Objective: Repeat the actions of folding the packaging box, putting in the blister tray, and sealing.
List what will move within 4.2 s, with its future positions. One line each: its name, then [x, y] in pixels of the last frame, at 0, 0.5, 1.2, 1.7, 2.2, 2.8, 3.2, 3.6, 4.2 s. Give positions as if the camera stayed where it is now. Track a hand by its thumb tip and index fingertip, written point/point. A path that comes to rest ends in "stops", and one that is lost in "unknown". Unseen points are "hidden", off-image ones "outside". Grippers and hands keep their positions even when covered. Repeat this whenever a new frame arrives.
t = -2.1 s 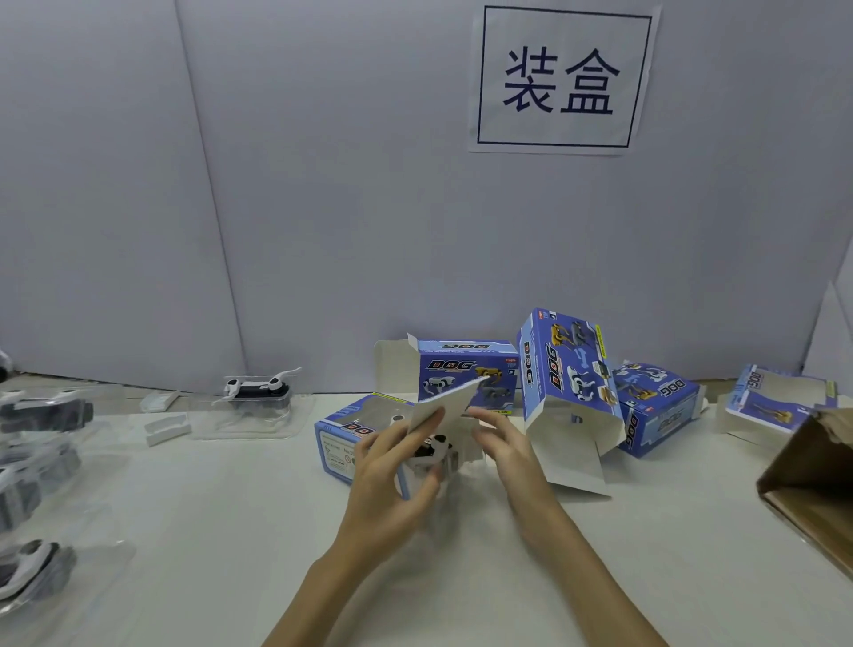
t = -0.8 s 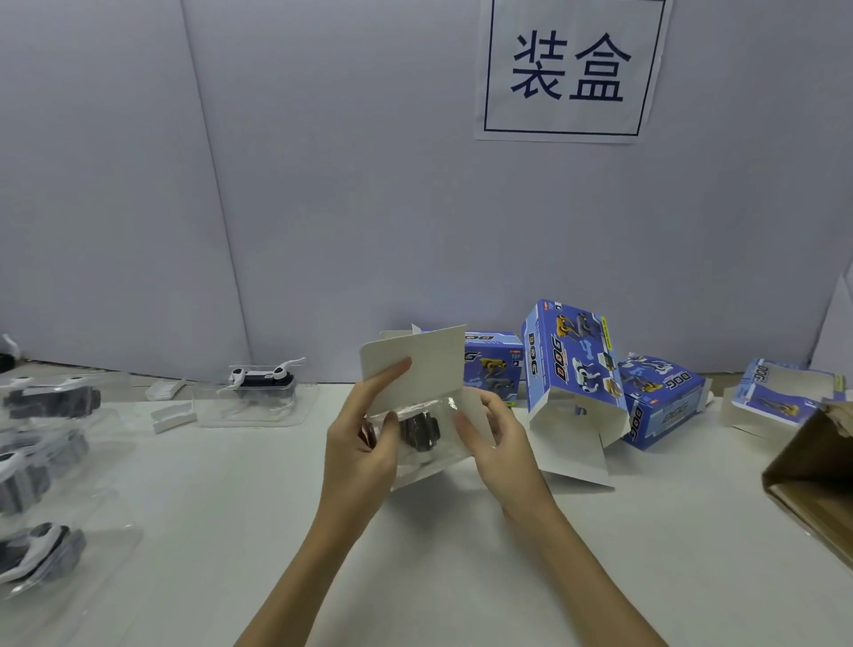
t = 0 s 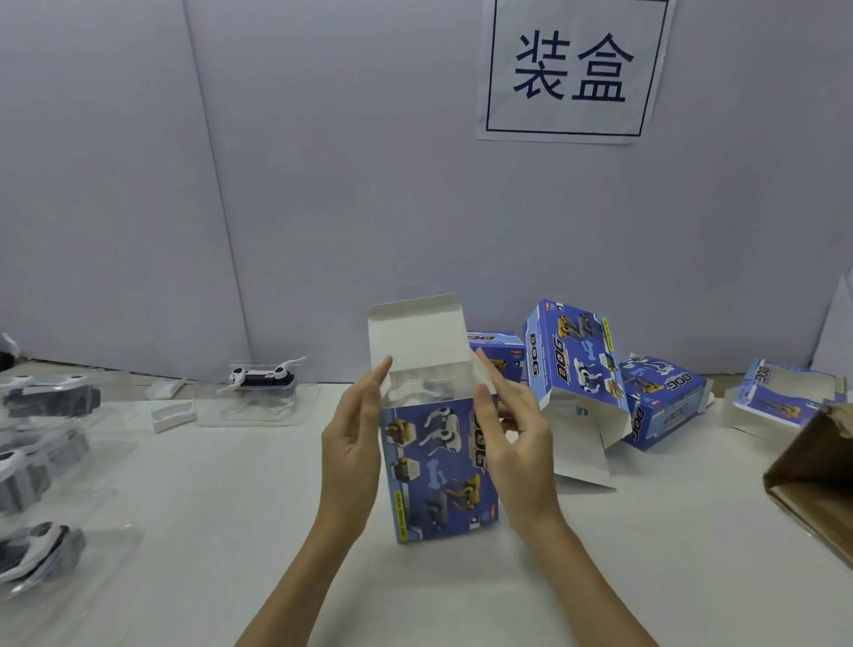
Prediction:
blue DOG toy box: [440, 460] [447, 467] [444, 463] [401, 436] [388, 432] [387, 432] [384, 430] [404, 442] [404, 441]
left hand: [369, 386]/[387, 360] [434, 414]/[422, 395] [431, 424]/[414, 380] [467, 468]/[392, 352] [455, 479]/[446, 401] [455, 475]/[442, 405] [454, 460]/[433, 394] [461, 444]/[410, 365] [460, 441]/[411, 364]
right hand: [484, 388]/[485, 353] [488, 390]/[476, 393] [465, 396]/[476, 382] [457, 396]/[468, 394] [468, 401]/[460, 358] [460, 409]/[445, 370] [451, 413]/[439, 364] [478, 393]/[471, 362] [467, 400]/[471, 393]

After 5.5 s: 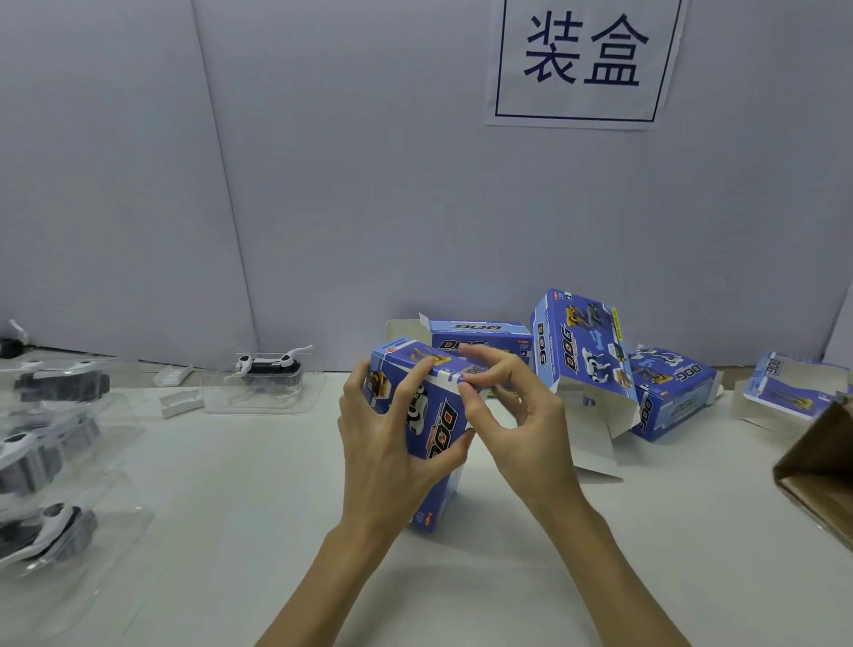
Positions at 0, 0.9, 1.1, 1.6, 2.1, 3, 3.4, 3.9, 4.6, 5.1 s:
blue DOG toy box: [420, 430] [425, 428] [423, 429] [426, 433] [423, 449] [443, 434] outside outside hidden hidden
clear blister tray with robot dog: hidden hidden hidden hidden [434, 457] [446, 429] outside hidden hidden hidden
blue DOG toy box: [584, 360] [584, 360] [584, 360] [584, 360] [584, 360] [584, 360] [584, 360] [583, 361] [501, 425] [465, 431]
left hand: [470, 431]/[423, 356] [462, 430]/[430, 361] [461, 431]/[425, 367] [415, 429]/[404, 383] [334, 376]/[392, 401] [397, 404]/[409, 400] [375, 394]/[408, 407] [384, 396]/[415, 414] [472, 449]/[419, 356] [456, 416]/[413, 354]
right hand: [467, 386]/[472, 376] [449, 405]/[454, 378] [447, 400]/[450, 380] [511, 392]/[484, 363] [458, 414]/[469, 373] [508, 395]/[506, 394] [684, 346]/[747, 365] [604, 424]/[614, 375] [587, 346]/[582, 324] [481, 380]/[485, 357]

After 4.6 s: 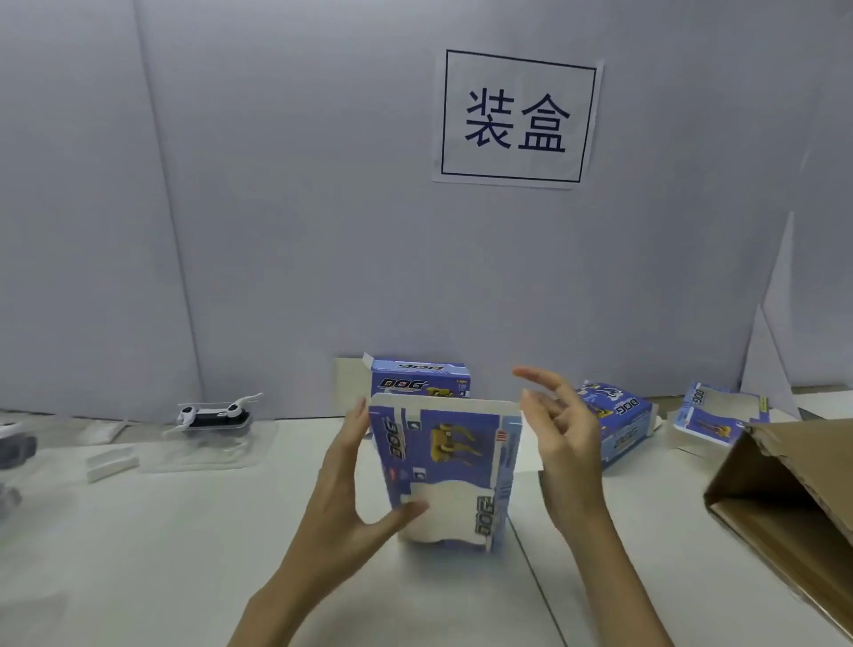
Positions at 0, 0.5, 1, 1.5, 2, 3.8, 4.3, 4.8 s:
blue DOG toy box: [449, 474] [414, 482] [416, 487] [415, 505] [392, 477] hidden hidden [300, 458]
clear blister tray with robot dog: outside outside outside outside outside outside outside [422, 420]
left hand: [422, 500]/[369, 406] [404, 468]/[362, 406] [372, 439]/[384, 428] [377, 431]/[389, 418] [368, 440]/[339, 404] unknown
right hand: [527, 392]/[521, 371] [429, 430]/[434, 404] [458, 407]/[439, 407] [461, 421]/[436, 414] [434, 424]/[430, 406] [64, 558]/[63, 509] outside [415, 449]/[380, 448]

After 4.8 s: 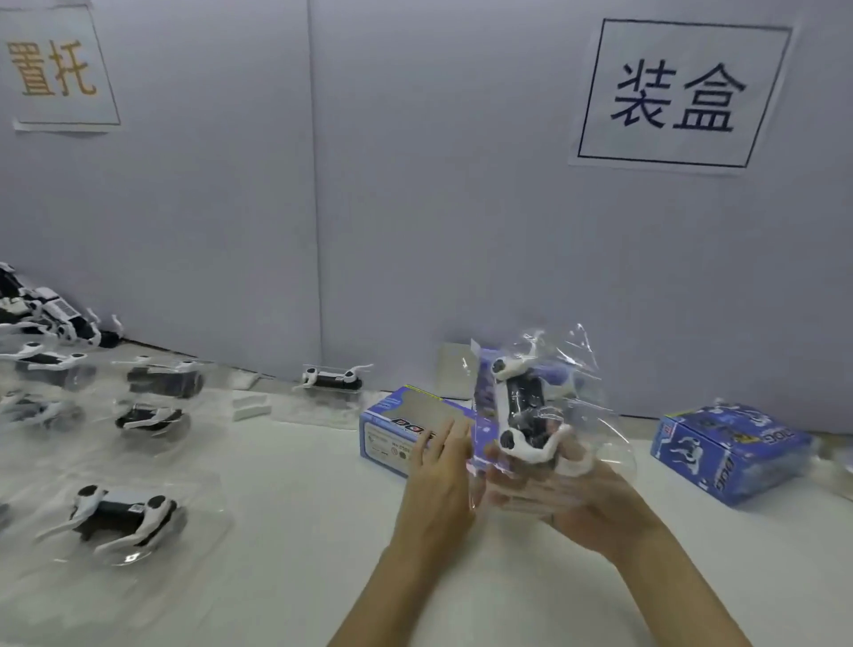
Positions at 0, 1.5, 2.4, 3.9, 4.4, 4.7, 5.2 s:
blue DOG toy box: [420, 430] [416, 431] [437, 440] [457, 447] [465, 450] [466, 443] [499, 446]
clear blister tray with robot dog: [536, 414] [515, 457] [513, 489] [496, 492] [490, 478] [489, 469] [489, 451]
left hand: [479, 473]/[474, 423] [429, 429]/[463, 396] [501, 477]/[518, 465] [570, 540]/[540, 444] [542, 498]/[548, 435] [505, 465]/[534, 433] [537, 467]/[534, 417]
right hand: [537, 441]/[505, 434] [529, 464]/[539, 404] [565, 461]/[544, 435] [552, 477]/[534, 465] [556, 458]/[550, 435] [541, 451]/[527, 435] [560, 417]/[553, 423]

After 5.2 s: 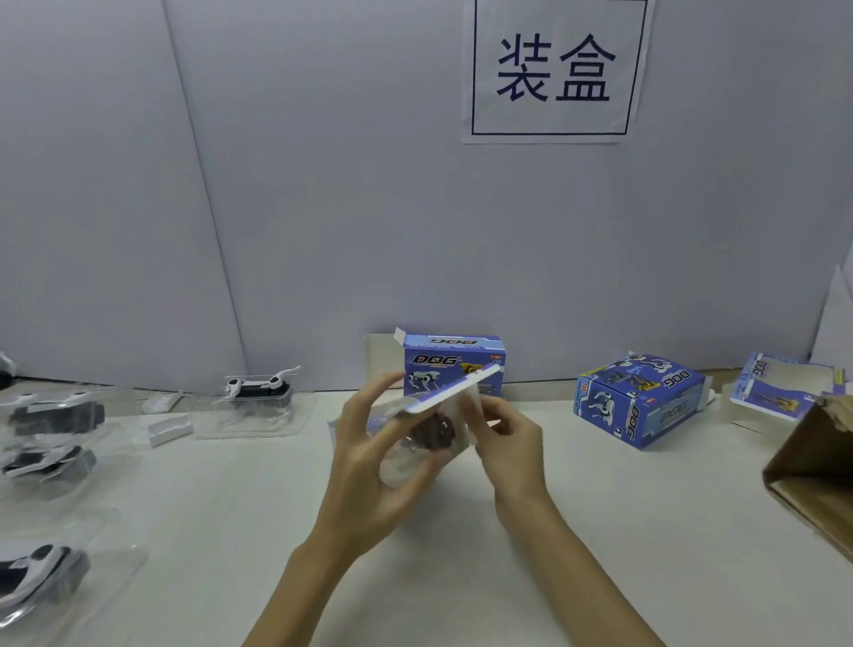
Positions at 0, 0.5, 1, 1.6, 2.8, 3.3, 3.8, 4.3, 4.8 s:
blue DOG toy box: [407, 430] [440, 453] [434, 475] stops
clear blister tray with robot dog: [426, 434] [435, 396] [433, 407] [428, 404] [431, 404] [432, 406] [432, 409] stops
left hand: [439, 444]/[433, 397] [425, 432]/[389, 373] [418, 421]/[416, 396] [417, 418]/[395, 380] [415, 408]/[398, 383] [414, 415]/[371, 369] [419, 410]/[414, 375] [418, 411]/[418, 393] [416, 415]/[369, 379]
right hand: [466, 392]/[463, 399] [466, 384]/[465, 360] [471, 375]/[452, 384] [469, 365]/[457, 383] [484, 384]/[469, 347] [469, 375]/[460, 370] [460, 370]/[453, 373] [459, 371]/[450, 370] [471, 375]/[454, 373]

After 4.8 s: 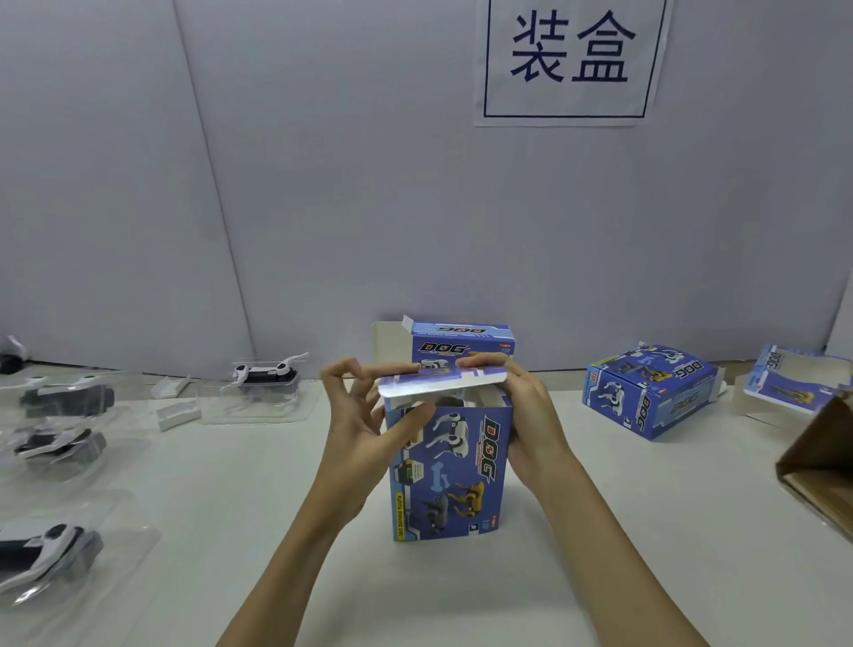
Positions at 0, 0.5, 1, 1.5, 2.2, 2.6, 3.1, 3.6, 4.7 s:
blue DOG toy box: [448, 460] [446, 459] [399, 416] [385, 425] [388, 425] [385, 422] [380, 422] [379, 412] [369, 408]
left hand: [428, 402]/[380, 365] [417, 402]/[417, 376] [463, 449]/[391, 350] [451, 465]/[429, 381] [455, 470]/[437, 388] [450, 465]/[430, 383] [445, 456]/[428, 369] [436, 445]/[413, 359] [427, 431]/[389, 350]
right hand: [482, 363]/[465, 360] [476, 383]/[472, 369] [453, 389]/[461, 374] [446, 399]/[442, 352] [462, 398]/[448, 354] [449, 400]/[436, 356] [446, 399]/[437, 355] [462, 390]/[456, 355] [447, 396]/[452, 388]

